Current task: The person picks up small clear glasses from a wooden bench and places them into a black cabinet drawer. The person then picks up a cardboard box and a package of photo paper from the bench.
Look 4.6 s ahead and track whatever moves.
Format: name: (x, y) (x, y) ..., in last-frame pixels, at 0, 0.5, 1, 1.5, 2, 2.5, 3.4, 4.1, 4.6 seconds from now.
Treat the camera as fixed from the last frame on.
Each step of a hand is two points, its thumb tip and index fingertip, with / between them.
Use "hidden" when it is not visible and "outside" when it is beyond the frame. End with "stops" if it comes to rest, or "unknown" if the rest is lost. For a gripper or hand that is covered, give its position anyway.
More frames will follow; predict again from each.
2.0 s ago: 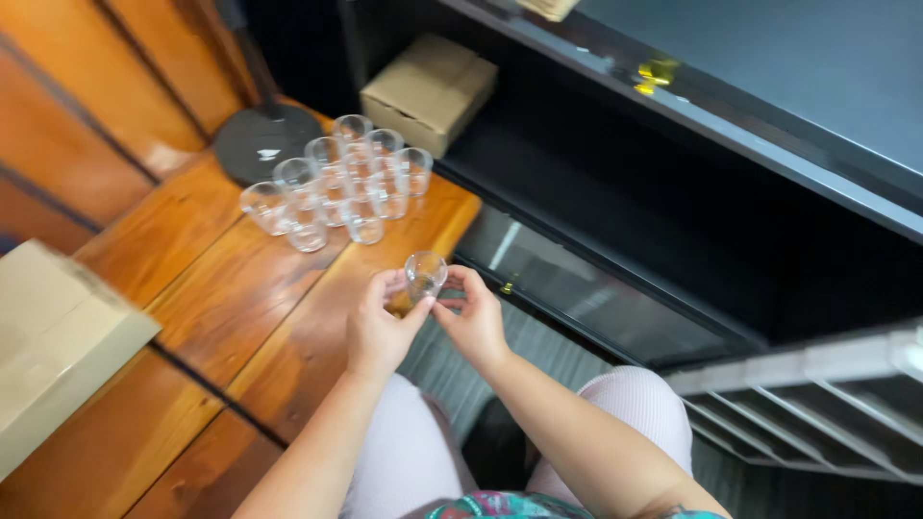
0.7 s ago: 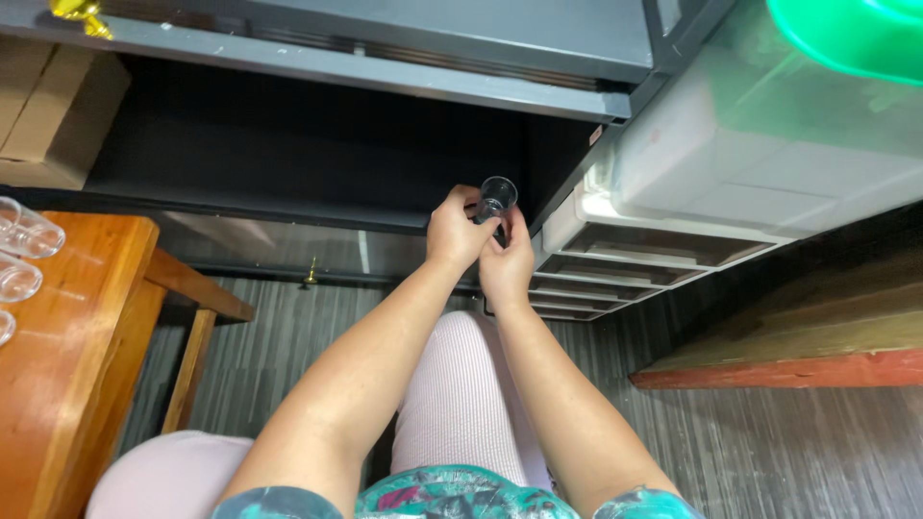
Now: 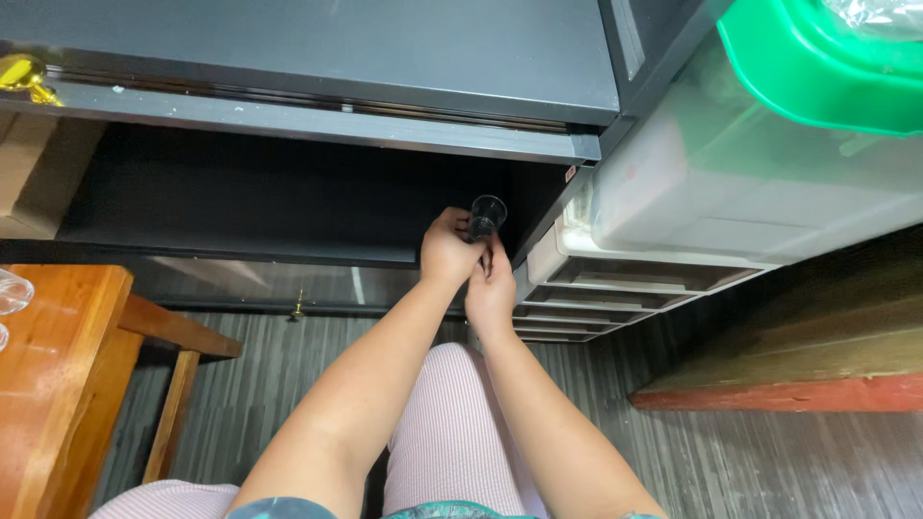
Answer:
small clear glass: (486, 216) (492, 193) stops
left hand: (486, 242)/(471, 219) (484, 224)/(472, 202) (471, 238)/(465, 213) (390, 325)/(370, 294) (287, 409)/(265, 382) (254, 427)/(241, 412) (232, 451)/(241, 436) (111, 410)/(98, 400) outside
right hand: (475, 261)/(498, 229) (484, 241)/(496, 209) (473, 248)/(484, 224) (373, 330)/(374, 289) (290, 406)/(271, 375) (250, 437)/(233, 417) (248, 444)/(242, 439) (127, 402)/(117, 400) (22, 402)/(11, 364)

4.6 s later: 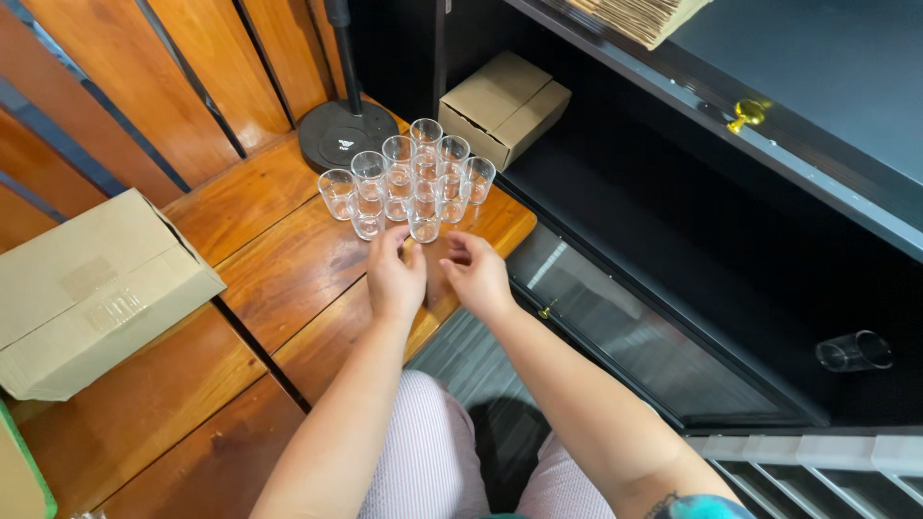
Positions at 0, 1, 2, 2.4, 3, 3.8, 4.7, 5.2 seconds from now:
small clear glass: (424, 218) (420, 228) (428, 236) (427, 238) (538, 286) (813, 388) (849, 379) (853, 374)
left hand: (416, 247)/(407, 230) (432, 253)/(403, 222) (440, 259)/(413, 228) (440, 259)/(415, 230) (540, 310)/(526, 274) (799, 413)/(792, 371) (819, 397)/(815, 360) (825, 392)/(819, 357)
right hand: (444, 261)/(452, 235) (431, 262)/(443, 223) (436, 259)/(444, 234) (435, 261)/(444, 236) (533, 311)/(551, 288) (757, 403)/(808, 403) (783, 396)/(845, 400) (784, 388)/(847, 389)

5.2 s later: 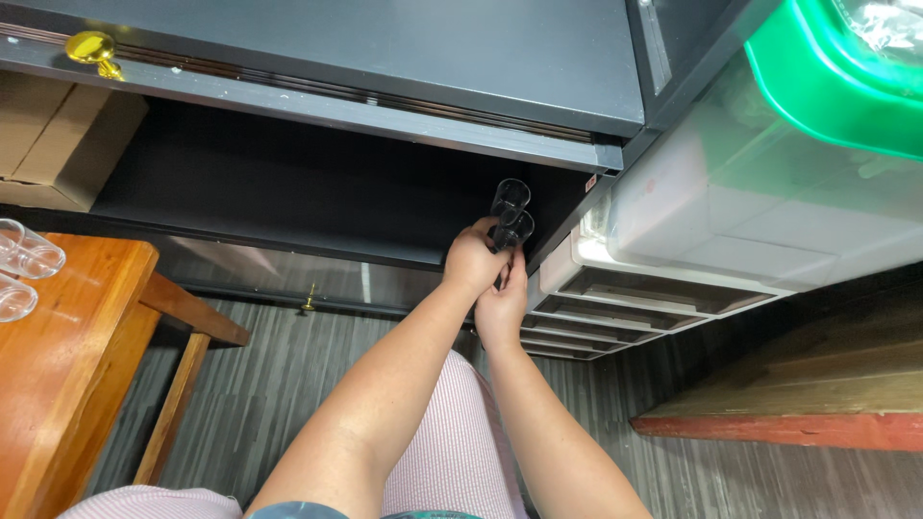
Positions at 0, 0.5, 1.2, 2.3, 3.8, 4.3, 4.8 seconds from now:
left hand: (514, 251)/(502, 223) (505, 253)/(499, 223) (496, 257)/(490, 227) (317, 359)/(312, 337) (266, 383)/(274, 375) (282, 382)/(287, 375) (153, 375)/(157, 372)
right hand: (478, 270)/(523, 241) (475, 267)/(521, 238) (476, 269)/(507, 243) (307, 371)/(299, 359) unknown

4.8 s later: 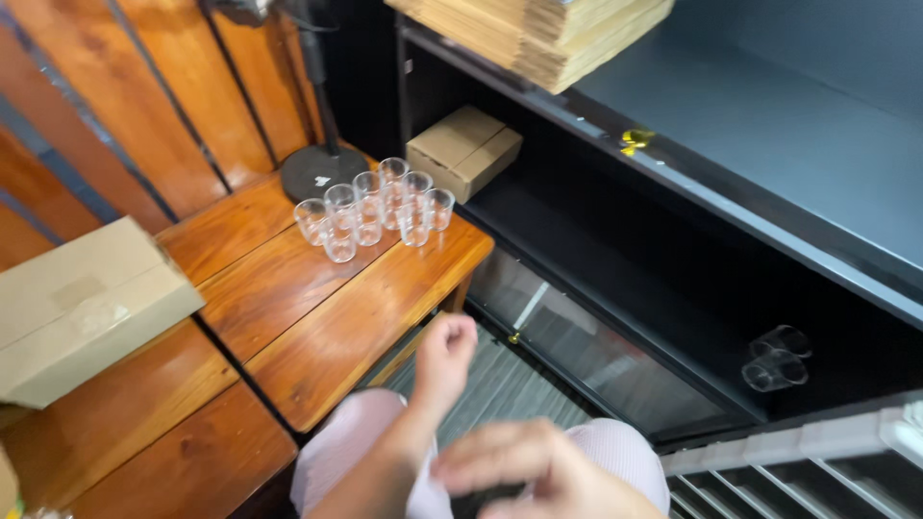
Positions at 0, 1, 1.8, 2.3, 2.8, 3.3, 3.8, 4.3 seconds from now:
small clear glass: (337, 239) (337, 239) (342, 248) (344, 256) (344, 257) (345, 257) (358, 265) (514, 309)
left hand: (470, 330)/(472, 330) (340, 259)/(324, 248) (358, 269)/(328, 250) (363, 277)/(330, 248) (363, 276)/(332, 249) (362, 276)/(332, 250) (375, 284)/(347, 257) (521, 334)/(502, 295)
right hand: (494, 516)/(443, 486) (367, 270)/(376, 247) (352, 273)/(362, 244) (352, 277)/(362, 249) (352, 277)/(361, 251) (355, 278)/(364, 252) (365, 289)/(381, 264) (504, 334)/(530, 312)

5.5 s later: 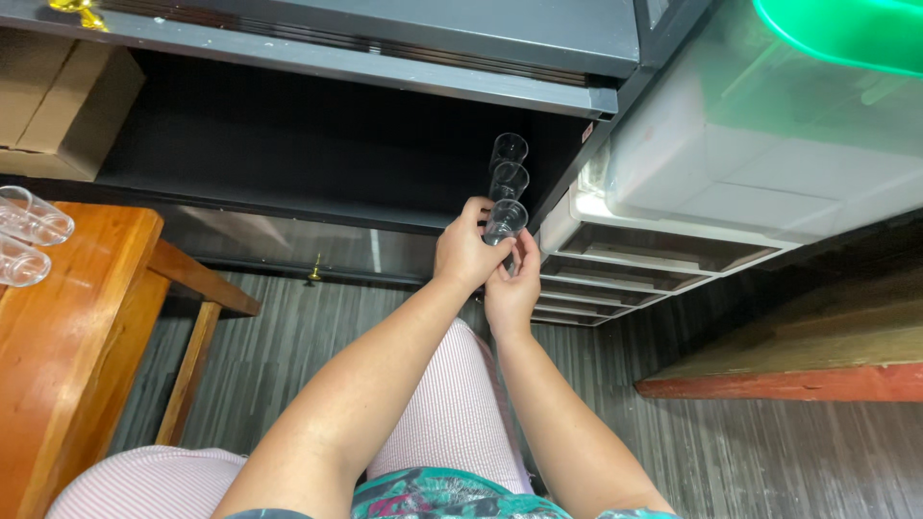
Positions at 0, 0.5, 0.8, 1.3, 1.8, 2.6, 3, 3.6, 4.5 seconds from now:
left hand: (514, 247)/(496, 208) (518, 238)/(502, 201) (515, 234)/(494, 204) (503, 236)/(489, 212) (502, 237)/(487, 212) (380, 306)/(369, 291) (312, 366)/(305, 354) (297, 377)/(296, 365) (304, 399)/(290, 356)
right hand: (483, 253)/(525, 229) (486, 254)/(531, 227) (483, 251)/(526, 225) (482, 253)/(519, 230) (482, 256)/(518, 232) (372, 314)/(372, 283) (322, 342)/(319, 329) (278, 373)/(280, 369) (313, 352)/(295, 366)

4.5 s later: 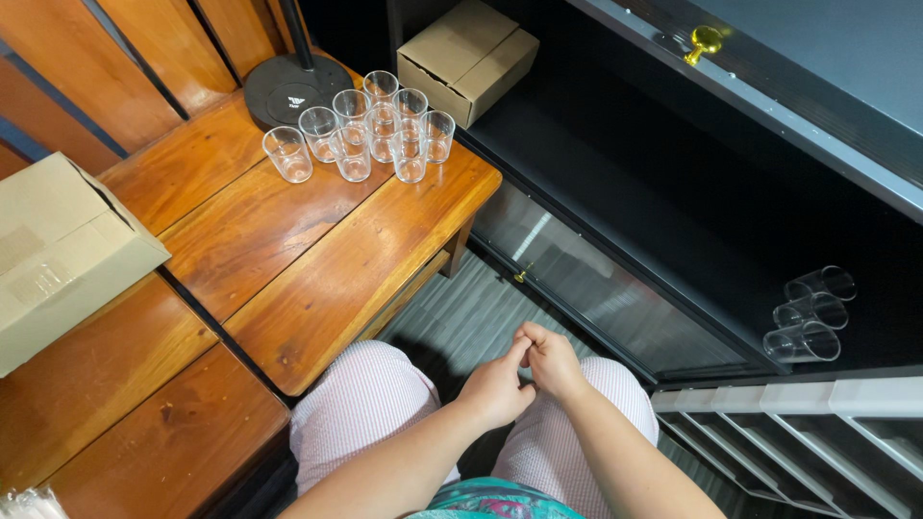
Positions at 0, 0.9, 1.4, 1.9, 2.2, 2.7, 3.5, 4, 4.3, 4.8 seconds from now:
small clear glass: (408, 157) (408, 157) (408, 157) (408, 157) (408, 157) (408, 169) (453, 201) (631, 266) (711, 296) (763, 301)
left hand: (531, 388)/(530, 344) (536, 387)/(534, 338) (429, 209)/(424, 195) (404, 189)/(392, 175) (399, 191)/(385, 160) (416, 193)/(392, 167) (465, 225)/(440, 189) (626, 291)/(611, 247) (702, 321)/(690, 278) (753, 327)/(743, 288)
right hand: (533, 349)/(514, 351) (529, 347)/(512, 342) (476, 246)/(474, 234) (415, 199)/(436, 168) (407, 192)/(429, 161) (411, 190)/(436, 164) (458, 228)/(474, 203) (615, 289)/(638, 273) (683, 318)/(713, 304) (718, 318)/(760, 313)

